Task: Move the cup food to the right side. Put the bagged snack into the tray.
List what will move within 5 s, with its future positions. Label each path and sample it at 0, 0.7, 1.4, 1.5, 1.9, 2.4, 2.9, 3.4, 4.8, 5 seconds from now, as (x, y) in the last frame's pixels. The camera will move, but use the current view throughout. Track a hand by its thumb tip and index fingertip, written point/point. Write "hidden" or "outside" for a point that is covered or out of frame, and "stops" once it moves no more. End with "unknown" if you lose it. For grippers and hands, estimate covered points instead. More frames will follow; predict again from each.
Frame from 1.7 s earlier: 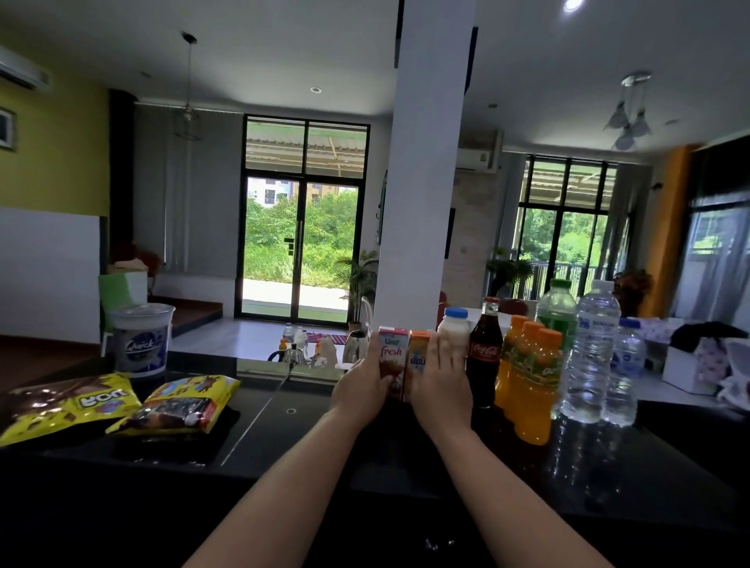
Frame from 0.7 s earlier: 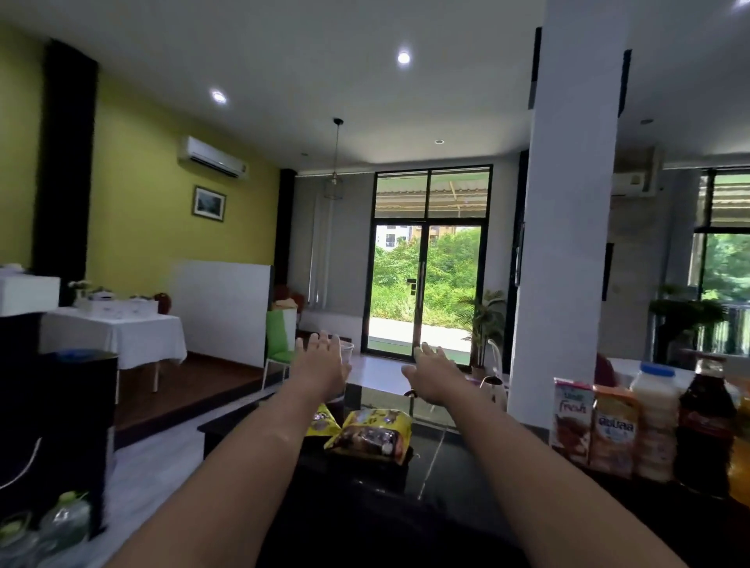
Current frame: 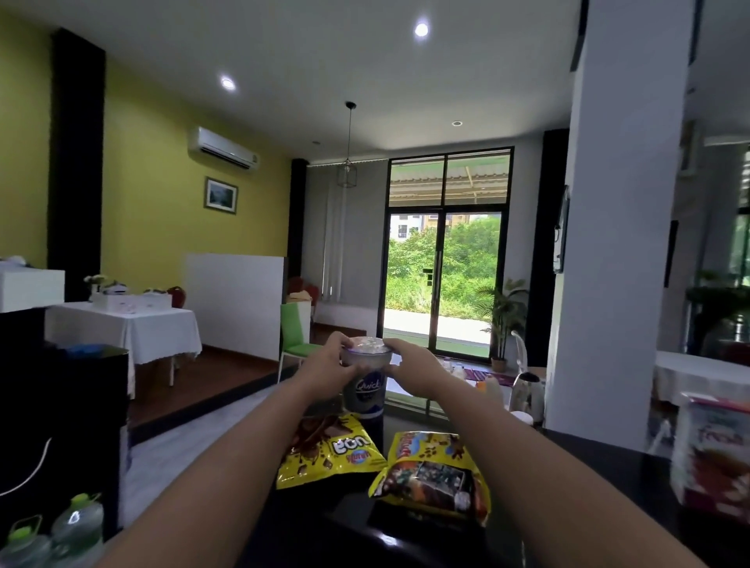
white and blue Quick noodle cup: (366, 379) (589, 410) (625, 458) (627, 452) (638, 448) (634, 445) (626, 437) stops
yellow snack bag with dark picture: (431, 474) (431, 474) (431, 474) (431, 474) (431, 474) (431, 474) (431, 474) (406, 475) hidden hidden
left hand: (367, 365)/(356, 345) (577, 387)/(550, 361) (618, 422)/(597, 401) (617, 418)/(602, 397) (631, 417)/(624, 383) (617, 432)/(597, 367) (529, 422)/(510, 369) (350, 467)/(329, 412) unknown
right hand: (385, 363)/(387, 336) (616, 388)/(609, 344) (666, 423)/(653, 412) (668, 420)/(656, 410) (678, 420)/(668, 404) (655, 429)/(659, 389) (601, 432)/(619, 380) (397, 477)/(420, 428) unknown

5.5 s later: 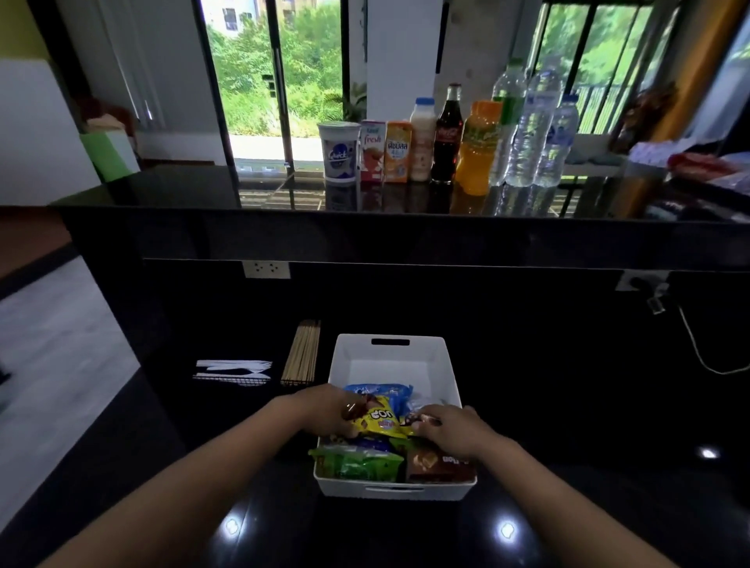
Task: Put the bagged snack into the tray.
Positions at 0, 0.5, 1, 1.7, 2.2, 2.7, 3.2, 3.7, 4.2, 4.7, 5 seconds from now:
long blue Oreo pack: (381, 391) (381, 391) (391, 389) (387, 388) (381, 387) (386, 366) (386, 366) (393, 361) (380, 364) stops
small silver snack packet: (418, 404) (418, 404) (419, 400) (417, 380) (413, 362) (403, 355) (403, 356) (403, 348) (419, 357) stops
bright blue snack packet: (396, 405) (396, 405) (396, 405) (396, 405) (396, 405) (396, 405) (396, 405) (396, 405) (386, 407) (380, 400) (378, 392)
left hand: (358, 430)/(367, 396) (384, 372)/(379, 355) (376, 380)/(376, 367) (369, 399)/(366, 375) (369, 399)/(369, 378) (367, 369)/(370, 348) (360, 382)/(366, 355) (387, 368)/(385, 350) (380, 412)/(377, 386) (372, 402)/(369, 385) (370, 395)/(365, 382)
right hand: (412, 423)/(419, 410) (414, 380)/(422, 377) (411, 402)/(421, 385) (418, 383)/(420, 354) (422, 356)/(413, 343) (422, 353)/(411, 338) (424, 366)/(415, 349) (411, 357)/(411, 347) (407, 420)/(412, 407) (400, 417)/(416, 407) (409, 414)/(417, 415)

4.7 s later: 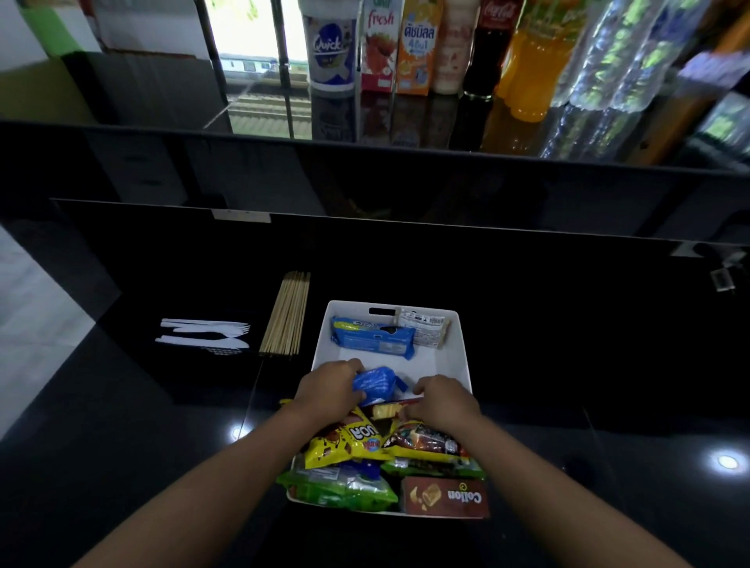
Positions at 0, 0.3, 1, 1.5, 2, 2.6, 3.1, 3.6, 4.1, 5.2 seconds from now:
yellow chocolate-ball snack bag: (342, 440) (342, 440) (342, 440) (342, 440) (342, 440) (342, 440) (342, 440) (342, 440) (342, 440) (358, 393)
yellow snack bag with dark picture: (424, 442) (424, 442) (424, 442) (424, 442) (424, 442) (424, 442) (424, 442) (424, 442) (424, 442) (417, 407)
bright blue snack packet: (375, 385) (373, 376) (372, 376) (380, 395) (381, 390) (395, 356) (399, 341) (407, 350) (419, 383) (448, 395)
small red snack packet: (395, 409) (393, 408) (402, 389) (419, 367) (409, 353) (419, 357) (418, 350) (416, 354) (414, 356) (425, 359)
left hand: (365, 389)/(362, 367) (363, 381)/(358, 363) (361, 388)/(354, 372) (350, 393)/(357, 355) (350, 398)/(358, 360) (350, 380)/(364, 343) (349, 387)/(362, 348) (359, 380)/(366, 343) (365, 375)/(365, 345) (341, 395)/(353, 380)
right hand: (398, 408)/(417, 393) (409, 403)/(417, 399) (420, 392)/(426, 370) (442, 376)/(439, 352) (433, 347)/(425, 329) (430, 355)/(419, 336) (438, 385)/(425, 357) (436, 361)/(421, 335) (412, 358)/(406, 350) (421, 403)/(405, 384)

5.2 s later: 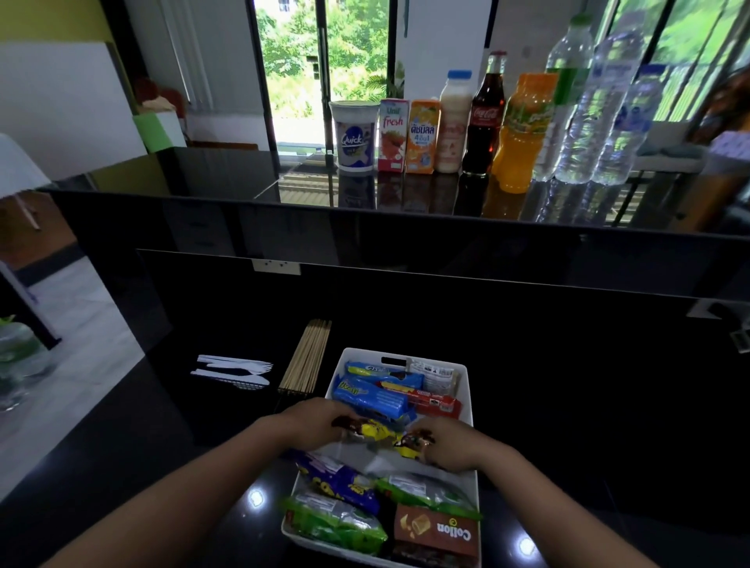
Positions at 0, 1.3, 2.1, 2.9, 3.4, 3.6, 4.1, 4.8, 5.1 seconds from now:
yellow chocolate-ball snack bag: (362, 429) (385, 426) (366, 403) (372, 414) (380, 416) (380, 415) (375, 407) stops
yellow snack bag with dark picture: (414, 443) (442, 427) (445, 422) (425, 414) (429, 408) (430, 408) (427, 408) (425, 407) (424, 401)
left hand: (346, 429)/(359, 417) (365, 424)/(394, 392) (354, 425)/(339, 384) (363, 407)/(359, 373) (374, 418)/(356, 388) (375, 416)/(362, 381) (365, 423)/(375, 383) (364, 456)/(373, 385) (371, 427)/(383, 372)
right hand: (422, 444)/(408, 425) (415, 405)/(409, 386) (439, 410)/(443, 370) (436, 421)/(426, 379) (436, 416)/(429, 373) (438, 418)/(429, 375) (438, 417)/(426, 374) (438, 417)/(420, 369) (438, 413)/(423, 366)

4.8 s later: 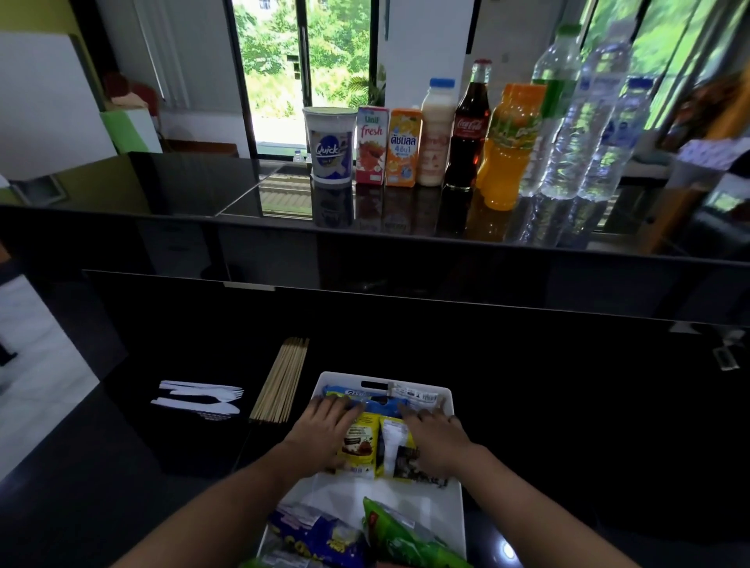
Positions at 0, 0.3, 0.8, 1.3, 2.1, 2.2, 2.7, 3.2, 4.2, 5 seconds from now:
yellow chocolate-ball snack bag: (354, 444) (354, 446) (352, 448) (350, 453) (352, 416) stops
yellow snack bag with dark picture: (407, 450) (406, 444) (400, 451) (394, 484) (384, 499) stops
purple snack bag: (318, 534) (318, 534) (318, 534) (318, 534) (333, 544) (333, 546) (340, 538) (318, 486) (335, 515) (344, 476)
green snack bag with silver back: (408, 538) (408, 538) (408, 538) (408, 538) (388, 521) (390, 521) (408, 496) (425, 501) (407, 535) (409, 489)
left hand: (342, 496)/(352, 414) (350, 461)/(363, 399) (353, 465)/(360, 399) (354, 457)/(349, 396) (325, 555)/(339, 506) (325, 561)/(339, 511) (337, 533)/(336, 506) (323, 443)/(312, 440) (316, 496)/(335, 445) (341, 462)/(340, 415)
right hand: (421, 448)/(402, 395) (422, 444)/(405, 392) (416, 447)/(398, 393) (395, 450)/(399, 395) (385, 542)/(387, 496) (393, 535)/(392, 493) (404, 472)/(408, 457) (438, 465)/(455, 458) (427, 530)/(420, 477) (430, 462)/(416, 433)

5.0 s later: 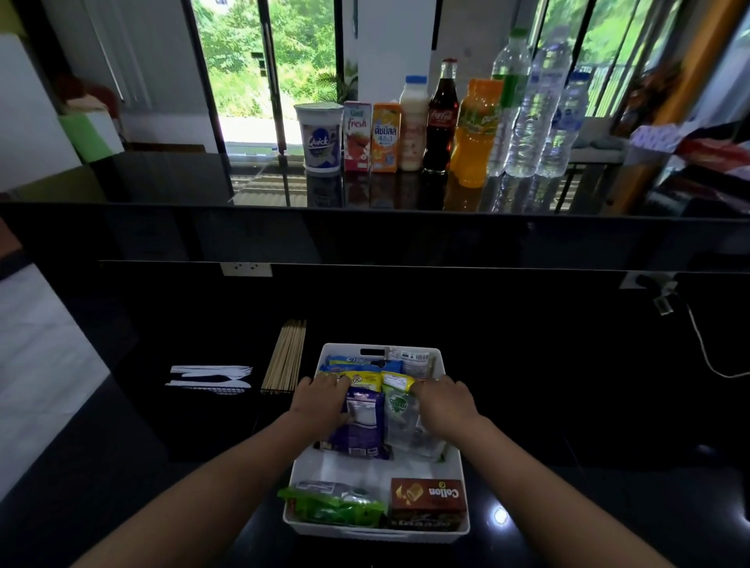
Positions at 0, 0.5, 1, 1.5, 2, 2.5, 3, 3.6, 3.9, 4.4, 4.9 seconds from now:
purple snack bag: (355, 422) (353, 428) (357, 412) (357, 414) (355, 421) (330, 421) stops
green snack bag with round logo: (334, 504) (334, 504) (334, 504) (334, 504) (334, 504) (353, 505) (348, 486) (345, 469) (346, 453) stops
brown Collon box: (427, 501) (427, 501) (427, 501) (427, 501) (427, 501) (416, 503) (415, 489) (414, 473) (411, 461) (416, 460) (421, 455)
left hand: (351, 413)/(346, 375) (346, 465)/(354, 387) (334, 463)/(361, 386) (329, 467)/(359, 396) (335, 451)/(348, 387) (349, 527)/(354, 468) (342, 482)/(345, 452) (340, 456)/(344, 430) (338, 435)/(350, 402) (327, 479)/(290, 410) (336, 472)/(332, 447)
right hand: (427, 403)/(413, 382) (410, 437)/(404, 379) (433, 411)/(400, 367) (414, 420)/(403, 369) (400, 416)/(399, 365) (401, 498)/(392, 435) (411, 480)/(405, 442) (415, 463)/(402, 431) (424, 457)/(400, 427) (412, 474)/(447, 419) (418, 486)/(423, 466)

